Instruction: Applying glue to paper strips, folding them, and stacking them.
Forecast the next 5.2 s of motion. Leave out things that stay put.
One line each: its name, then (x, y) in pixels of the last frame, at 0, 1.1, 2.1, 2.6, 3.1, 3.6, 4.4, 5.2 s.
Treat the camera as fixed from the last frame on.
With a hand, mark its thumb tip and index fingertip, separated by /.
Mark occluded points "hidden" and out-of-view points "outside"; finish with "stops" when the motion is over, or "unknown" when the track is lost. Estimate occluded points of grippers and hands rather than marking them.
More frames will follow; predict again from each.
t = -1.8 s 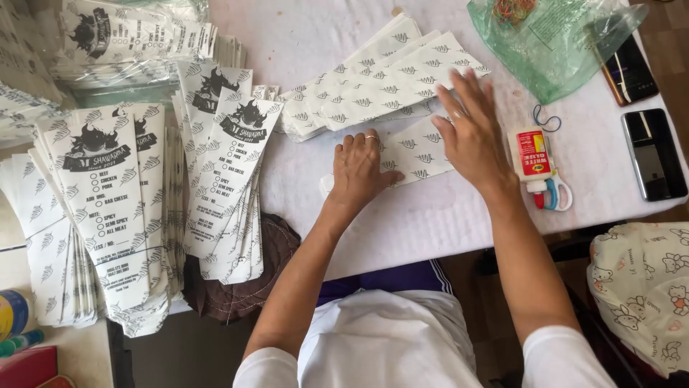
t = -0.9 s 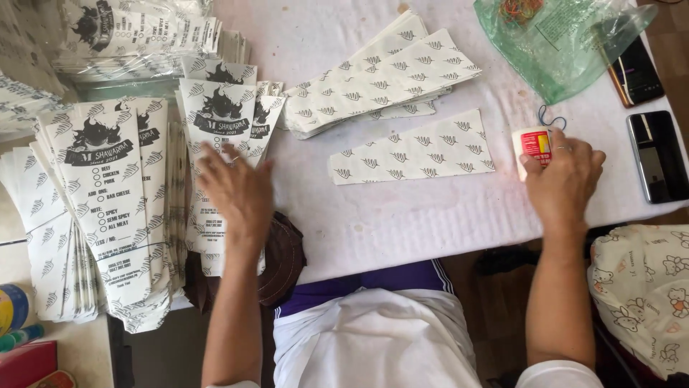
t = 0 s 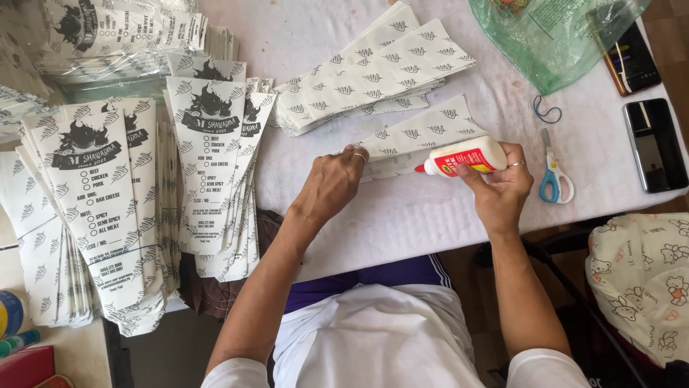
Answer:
white glue bottle with red tip: (465, 158) (427, 162) (539, 149) stops
printed paper strip: (409, 143) (407, 134) (408, 143) (408, 147) (404, 148) (404, 148) (412, 148) (408, 118)
printed paper strip: (208, 160) (208, 160) (208, 160) (208, 160) (208, 160) (208, 160) (208, 160) (180, 101)
left hand: (355, 158)/(357, 161) (347, 143)/(348, 147) (371, 197)/(381, 173) (347, 201)/(355, 181) (381, 199)/(386, 173) (380, 198)/(387, 174) (389, 175)/(358, 137) (151, 173)/(146, 144)
right hand: (456, 167)/(484, 150) (422, 167)/(448, 152) (401, 186)/(401, 159) (467, 172)/(490, 150) (431, 194)/(438, 160) (390, 161)/(386, 128) (485, 124)/(490, 92) (423, 133)/(398, 128)

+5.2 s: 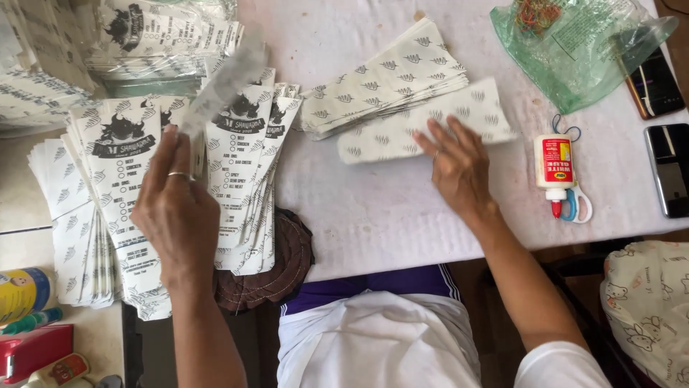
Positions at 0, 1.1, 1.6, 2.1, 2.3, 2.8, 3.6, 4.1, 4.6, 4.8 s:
white glue bottle with red tip: (554, 165) (574, 160) (490, 167) (571, 164) (541, 164) (412, 171) (553, 154) (552, 165) stops
printed paper strip: (426, 127) (389, 77) stops
printed paper strip: (213, 99) (429, 155) (427, 152) (429, 153) (429, 152) (431, 140) (431, 155) stops
left hand: (184, 163)/(183, 135) (385, 181)/(388, 170) (372, 165)/(372, 165) (375, 161)/(373, 162) (377, 159)/(374, 161) (369, 153)/(370, 153) (383, 184)/(384, 186) (385, 186)/(386, 185) (372, 187)/(374, 190) (374, 185)/(374, 190)
right hand: (441, 142)/(416, 136) (560, 166)/(588, 153) (474, 179)/(505, 164) (555, 167)/(591, 171) (528, 169)/(559, 164) (399, 184)/(423, 167) (533, 152)/(532, 148) (466, 173)/(462, 175) stops

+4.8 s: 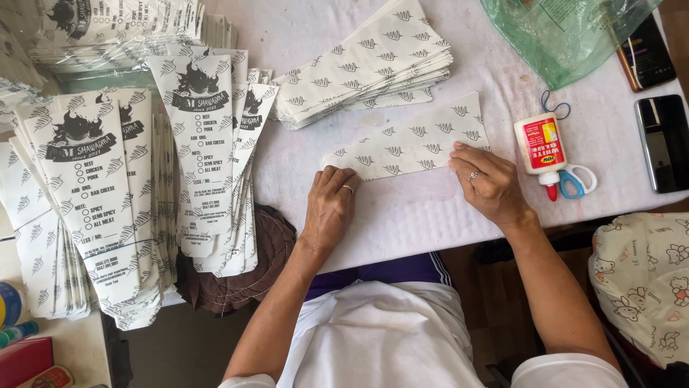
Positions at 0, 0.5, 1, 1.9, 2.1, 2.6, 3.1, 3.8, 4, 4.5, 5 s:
white glue bottle with red tip: (541, 148) (541, 148) (541, 148) (541, 148) (541, 148) (541, 148) (541, 148) (535, 140) (539, 147) (459, 151) (552, 143)
printed paper strip: (412, 142) (411, 142) (410, 145) (415, 145) (415, 146) (413, 150) (367, 62) stops
printed paper strip: (199, 144) (199, 144) (199, 144) (199, 144) (199, 144) (199, 144) (330, 192) (407, 137) stops
left hand: (358, 178)/(358, 183) (365, 184)/(373, 181) (385, 163)/(384, 158) (368, 172)/(372, 143) (365, 174)/(375, 144) (387, 199)/(386, 165) (298, 223)/(296, 197) (360, 170)/(361, 148) (362, 171)/(361, 155) (347, 151)/(345, 155) (345, 150)/(345, 150)
right hand: (453, 159)/(450, 162) (453, 160)/(438, 162) (417, 166)/(415, 147) (388, 191)/(401, 126) (439, 147)/(483, 95) (449, 197)/(495, 145) (387, 84)/(372, 55) (521, 149)/(553, 117) (518, 154)/(545, 138) (445, 163)/(475, 141) (542, 142)/(577, 135)

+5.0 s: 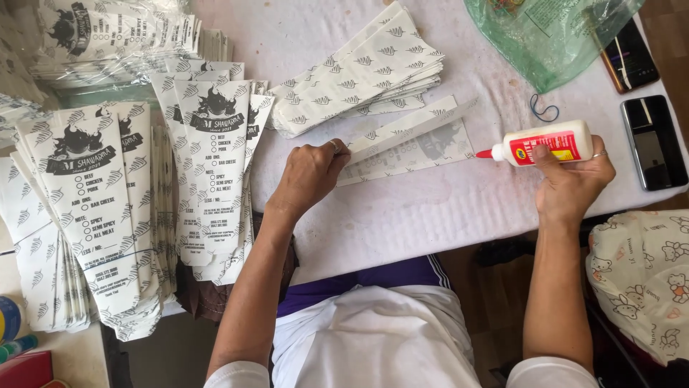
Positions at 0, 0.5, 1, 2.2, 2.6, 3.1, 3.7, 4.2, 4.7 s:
white glue bottle with red tip: (543, 145) (470, 153) (360, 165) (524, 147) stops
printed paper strip: (401, 141) (400, 140) (407, 133) (396, 146) (394, 147) (394, 149) (399, 148) (389, 162) (351, 70)
printed paper strip: (211, 165) (211, 165) (211, 165) (211, 165) (211, 165) (211, 165) (211, 165) (211, 165) (407, 234)
left hand: (341, 158)/(340, 158) (339, 155)/(340, 154) (338, 153)/(340, 150) (354, 186)/(356, 180) (356, 186)/(352, 185) (338, 181)/(338, 152) (387, 209)/(373, 167) (399, 244)/(380, 188) (368, 263)/(387, 248)
right hand: (533, 145)/(566, 137) (462, 156)/(491, 143) (350, 174)/(369, 153) (439, 163)/(433, 162) (403, 162)/(420, 163) (428, 164)/(433, 109) (410, 219)/(432, 158) (400, 183)/(411, 132) (397, 97)/(387, 65)

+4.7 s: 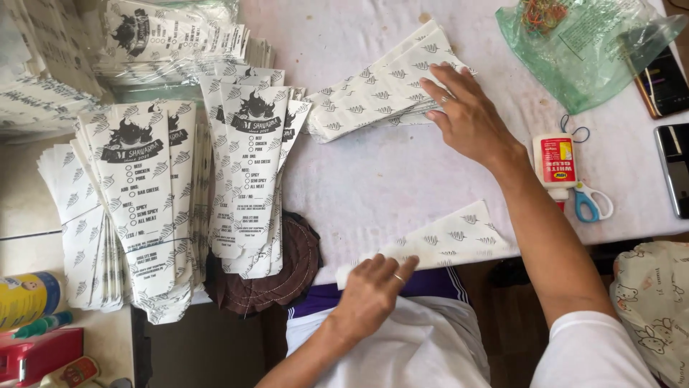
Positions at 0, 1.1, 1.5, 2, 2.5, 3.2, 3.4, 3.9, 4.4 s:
white glue bottle with red tip: (556, 164) (559, 163) (493, 167) (576, 163) (488, 169) (531, 159) (553, 162) stops
printed paper strip: (433, 245) (433, 158) (428, 154) (430, 153) (428, 144) (431, 155) (428, 157) stops
left hand: (392, 271)/(413, 258) (390, 189)/(377, 185) (373, 167)/(372, 169) (375, 162)/(368, 168) (372, 161)/(371, 164) (379, 192)/(384, 185) (386, 192)/(385, 190) (388, 190)/(389, 189) (385, 207)/(389, 198)
right hand: (431, 112)/(424, 81) (543, 160)/(557, 158) (486, 176)/(511, 158) (565, 166)/(594, 164) (480, 177)/(505, 162) (539, 152)/(577, 135) (558, 153)/(583, 131) (468, 174)/(463, 177) (464, 182)/(463, 181)

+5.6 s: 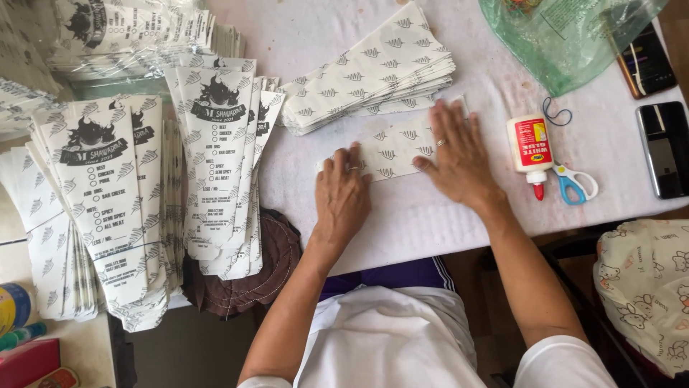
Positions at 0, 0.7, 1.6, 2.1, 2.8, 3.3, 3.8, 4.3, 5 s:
white glue bottle with red tip: (530, 148) (530, 148) (530, 148) (530, 146) (524, 140) (461, 159) (550, 150) (444, 159) (424, 163)
printed paper strip: (401, 145) (405, 147) (379, 89) (370, 69) stops
printed paper strip: (212, 156) (212, 156) (217, 160) (411, 134) (402, 147) (404, 144) (409, 143) (406, 135) (405, 132)
left hand: (364, 175)/(356, 150) (396, 200)/(386, 160) (199, 180)/(186, 163) (368, 177)/(365, 160) (358, 182)/(367, 172) (351, 162)/(351, 166) (350, 151)/(344, 159) (347, 148)/(346, 151) (346, 147)/(347, 149)
right hand: (411, 159)/(432, 108) (424, 218)/(454, 158) (412, 99)/(395, 99) (525, 147)/(566, 118) (528, 145)/(553, 127) (454, 166)/(481, 150) (544, 151)/(573, 148) (441, 163)/(467, 148) (423, 168)/(445, 154)

